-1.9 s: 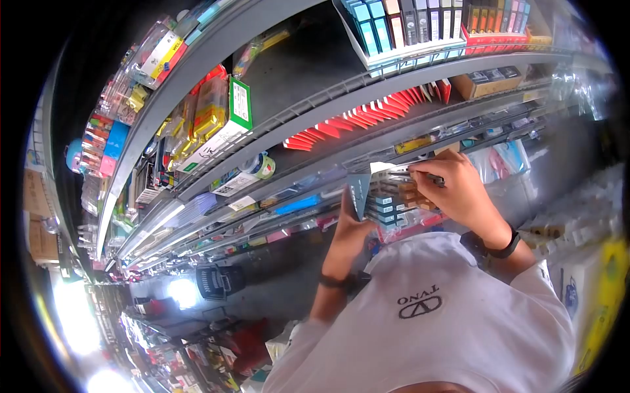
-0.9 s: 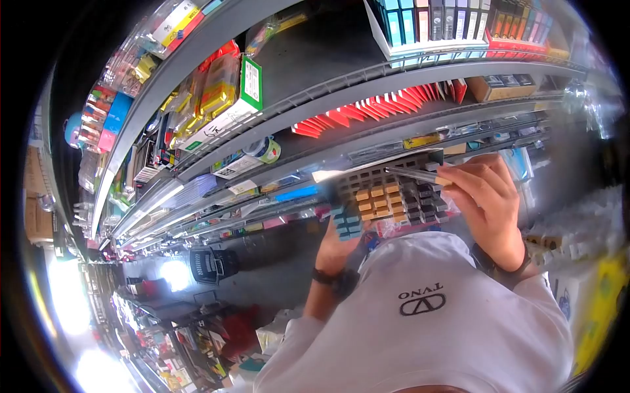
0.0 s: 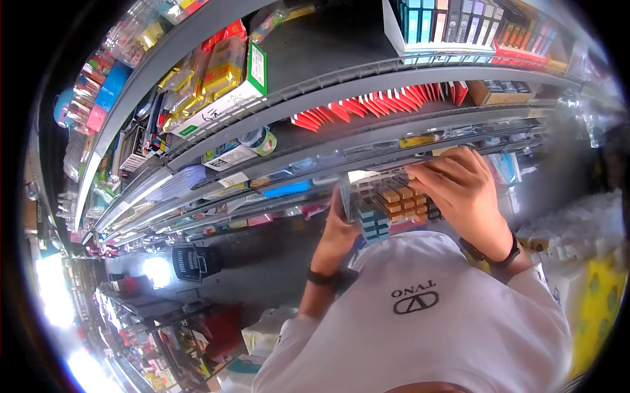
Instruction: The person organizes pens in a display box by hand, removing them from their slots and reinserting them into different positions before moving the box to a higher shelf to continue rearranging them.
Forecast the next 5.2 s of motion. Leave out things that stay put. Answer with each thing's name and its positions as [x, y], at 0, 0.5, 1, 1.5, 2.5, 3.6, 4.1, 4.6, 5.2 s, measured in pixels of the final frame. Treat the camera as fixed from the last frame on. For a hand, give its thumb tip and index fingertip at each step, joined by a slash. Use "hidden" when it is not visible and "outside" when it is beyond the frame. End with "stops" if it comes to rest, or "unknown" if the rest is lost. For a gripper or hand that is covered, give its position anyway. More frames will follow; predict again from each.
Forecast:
slotted cardboard pen display box: [394, 199] [386, 201] [383, 197] [377, 183] [398, 160] [388, 172] [379, 169] stops
slim clear pen tube with orange cap: [404, 178] [383, 183] [383, 182] [382, 162] [409, 136] [397, 149] [390, 146] stops
slim clear pen tube with orange cap: hidden hidden hidden [397, 200] [425, 178] [415, 194] [397, 186] [370, 175] [386, 173]
slim clear pen tube with orange cap: hidden hidden hidden [366, 203] [390, 178] [377, 197] hidden hidden hidden
slim clear pen tube with orange cap: hidden hidden hidden [362, 192] [386, 166] [372, 185] [373, 178] [375, 175] [379, 177]
slim clear pen tube with orange cap: hidden hidden hidden [358, 182] [381, 154] [368, 172] [368, 167] [371, 165] [374, 167]
left hand: [375, 220]/[357, 178] [367, 223]/[347, 184] [360, 218]/[340, 185] [351, 215]/[337, 187] [381, 203]/[362, 168] [365, 215]/[352, 181] [357, 217]/[332, 171] [349, 214]/[317, 160] [360, 210]/[323, 162]
right hand: [419, 188]/[413, 168] [400, 189]/[391, 172] [403, 187]/[399, 178] [462, 221]/[468, 206] [554, 311]/[569, 325] [462, 207]/[468, 185] [387, 189]/[377, 175] [390, 183]/[373, 167] [404, 179]/[399, 164]

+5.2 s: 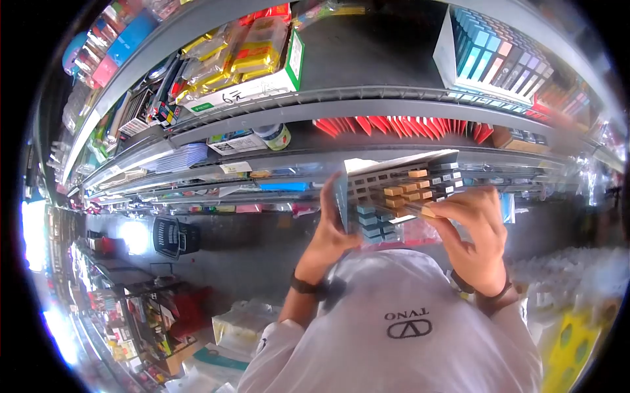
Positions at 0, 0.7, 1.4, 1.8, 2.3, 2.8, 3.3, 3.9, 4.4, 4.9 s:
slotted cardboard pen display box: [400, 194] [381, 182] [401, 198] [407, 198] [395, 188] [400, 189] [398, 179] [414, 195] [410, 195] [386, 190]
slim clear pen tube with orange cap: [416, 174] [391, 161] [416, 175] [424, 177] [414, 165] [419, 166] [414, 158] [434, 177] [428, 178] [401, 170]
slim clear pen tube with orange cap: [417, 208] [445, 237] [426, 232] [431, 232] [439, 223] [435, 217] [436, 205] hidden hidden hidden
slim clear pen tube with orange cap: hidden [369, 203] [395, 221] [401, 223] [390, 213] [394, 214] [394, 201] [421, 220] [432, 223] [479, 237]
slim clear pen tube with orange cap: [396, 202] [364, 191] [390, 209] [397, 210] [386, 200] [391, 201] [390, 189] [410, 205] [404, 206] [371, 203]
slim clear pen tube with orange cap: [393, 192] [361, 180] [387, 196] [394, 196] [382, 186] [387, 187] [386, 177] [409, 193] [402, 194] [369, 190]
left hand: [370, 232]/[339, 174] [361, 228]/[337, 181] [370, 238]/[334, 174] [375, 231]/[345, 171] [367, 220]/[340, 174] [350, 220]/[348, 177] [361, 219]/[349, 172] [384, 238]/[355, 172] [385, 242]/[354, 175] [356, 231]/[342, 189]
right hand: [430, 217]/[436, 205] [464, 257]/[476, 254] [447, 255]/[444, 248] [448, 250]/[447, 244] [457, 249]/[459, 242] [449, 243]/[444, 228] [444, 229]/[443, 219] [434, 231]/[433, 217] [453, 232]/[463, 222] [501, 251]/[523, 242]

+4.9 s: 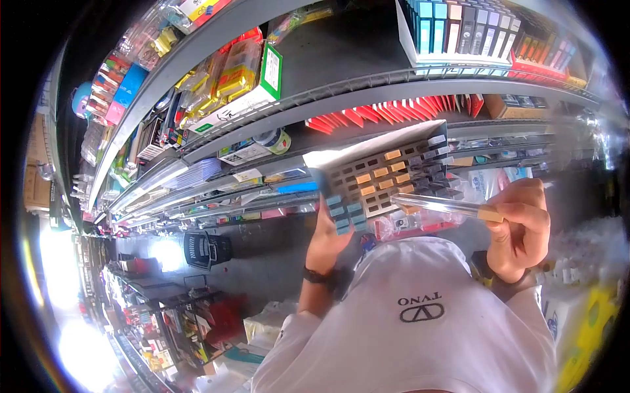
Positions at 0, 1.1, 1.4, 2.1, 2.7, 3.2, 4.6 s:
slotted cardboard pen display box: [380, 177] [398, 186] [400, 185] [397, 185] [395, 181] [402, 182] [388, 180]
slim clear pen tube with orange cap: [392, 155] [414, 163] [416, 164] [415, 165] [414, 160] [425, 164] [399, 158]
slim clear pen tube with orange cap: [447, 206] [396, 207] [400, 208] [405, 200] [408, 198] hidden hidden
slim clear pen tube with orange cap: [367, 191] [394, 195] [395, 196] [393, 198] [392, 194] [400, 195] [411, 217]
slim clear pen tube with orange cap: [363, 179] [390, 183] [392, 184] [388, 186] [389, 182] [401, 183] [376, 178]
left hand: [355, 219]/[339, 181] [374, 227]/[341, 163] [375, 227]/[344, 163] [375, 226]/[343, 168] [370, 219]/[343, 168] [378, 225]/[345, 162] [363, 223]/[339, 174]
right hand: [478, 220]/[498, 207] [419, 217]/[417, 206] [422, 218]/[416, 207] [427, 215]/[417, 201] [433, 220]/[415, 202] [419, 205]/[410, 191] [442, 223]/[446, 215]

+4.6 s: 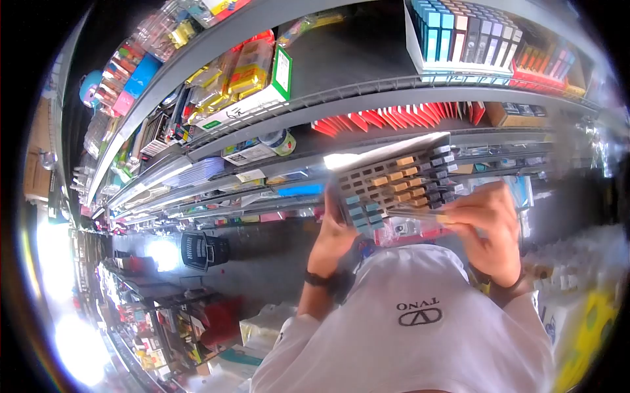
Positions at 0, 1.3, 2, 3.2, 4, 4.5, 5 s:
slotted cardboard pen display box: [392, 183] [394, 180] [396, 181] [406, 201] [393, 181] [387, 172] [401, 184]
slim clear pen tube with orange cap: [417, 215] [400, 201] [407, 194] hidden hidden hidden hidden
slim clear pen tube with orange cap: [380, 181] [383, 180] [392, 181] [409, 196] [445, 201] [414, 209] [399, 210]
left hand: [367, 224]/[344, 176] [374, 220]/[344, 171] [376, 223]/[342, 167] [387, 235]/[357, 171] [369, 215]/[356, 180] [369, 214]/[347, 170] [378, 225]/[348, 168]
right hand: [446, 222]/[451, 213] [425, 218]/[408, 200] [418, 211]/[409, 190] [427, 213]/[422, 197] [473, 213]/[489, 213] [437, 227]/[433, 217] [419, 230]/[411, 218]

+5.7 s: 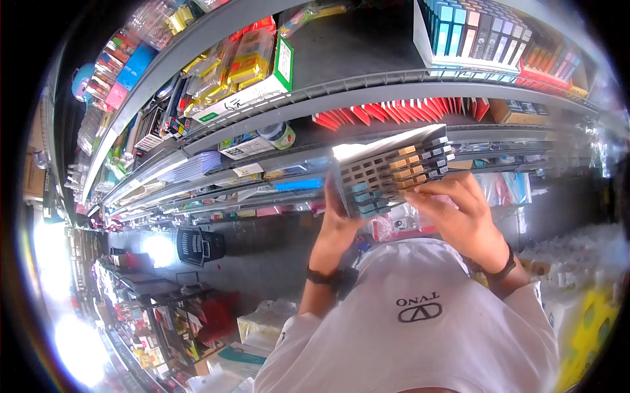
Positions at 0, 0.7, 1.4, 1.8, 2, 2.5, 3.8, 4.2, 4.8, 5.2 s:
slotted cardboard pen display box: [392, 171] [395, 168] [419, 160] [444, 159] [447, 158] [437, 158] [425, 151] [434, 148] [469, 156] [468, 155]
slim clear pen tube with orange cap: [407, 150] [408, 148] [435, 143] [461, 146] [465, 145] [456, 144] [441, 125] hidden hidden hidden
slim clear pen tube with orange cap: [402, 196] [408, 202] [462, 175] [498, 176] [498, 177] [484, 183] [463, 162] hidden hidden hidden
left hand: [374, 213]/[341, 166] [378, 214]/[340, 160] [404, 201]/[384, 159] [428, 200]/[407, 155] [430, 197]/[414, 154] [422, 200]/[393, 151] [408, 192]/[386, 152] [397, 185]/[402, 162] [443, 201]/[411, 143] [444, 207]/[409, 137]
right hand: [427, 213]/[411, 199] [438, 220]/[420, 211] [465, 185]/[467, 171] [499, 184]/[505, 174] [500, 186]/[505, 177] [485, 186]/[491, 178] [466, 188]/[472, 161] [480, 203]/[483, 147] [498, 200]/[496, 158] [489, 209]/[494, 163]

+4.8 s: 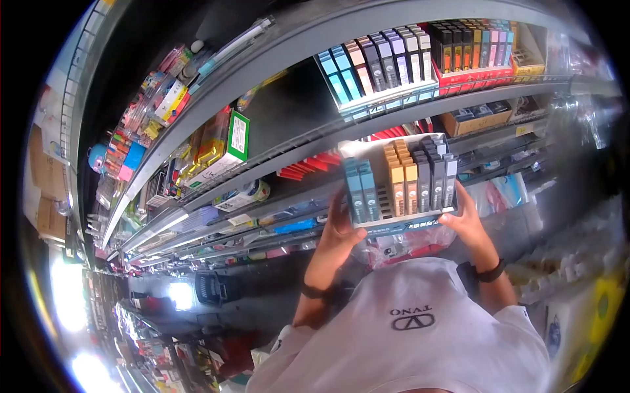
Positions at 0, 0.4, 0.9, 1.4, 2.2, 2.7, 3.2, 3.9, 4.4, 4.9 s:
slotted cardboard pen display box: [400, 184] [396, 184] [361, 204] [334, 230] [319, 225] [299, 169] [278, 142] [278, 140] [283, 143] [288, 140]
left hand: [368, 232]/[346, 183] [359, 238]/[337, 180] [330, 264]/[324, 208] [317, 276]/[311, 232] [306, 271]/[286, 228] [297, 230]/[258, 192] [275, 202]/[250, 166] [274, 194]/[232, 158] [284, 193]/[244, 161] [293, 196]/[235, 162]
right hand: [436, 220]/[443, 176] [431, 230]/[440, 181] [403, 240]/[421, 178] [362, 250]/[377, 209] [344, 267]/[366, 210] [352, 207]/[349, 140] [321, 184]/[332, 113] [324, 158]/[336, 146] [326, 162]/[341, 126] [331, 180]/[352, 133]

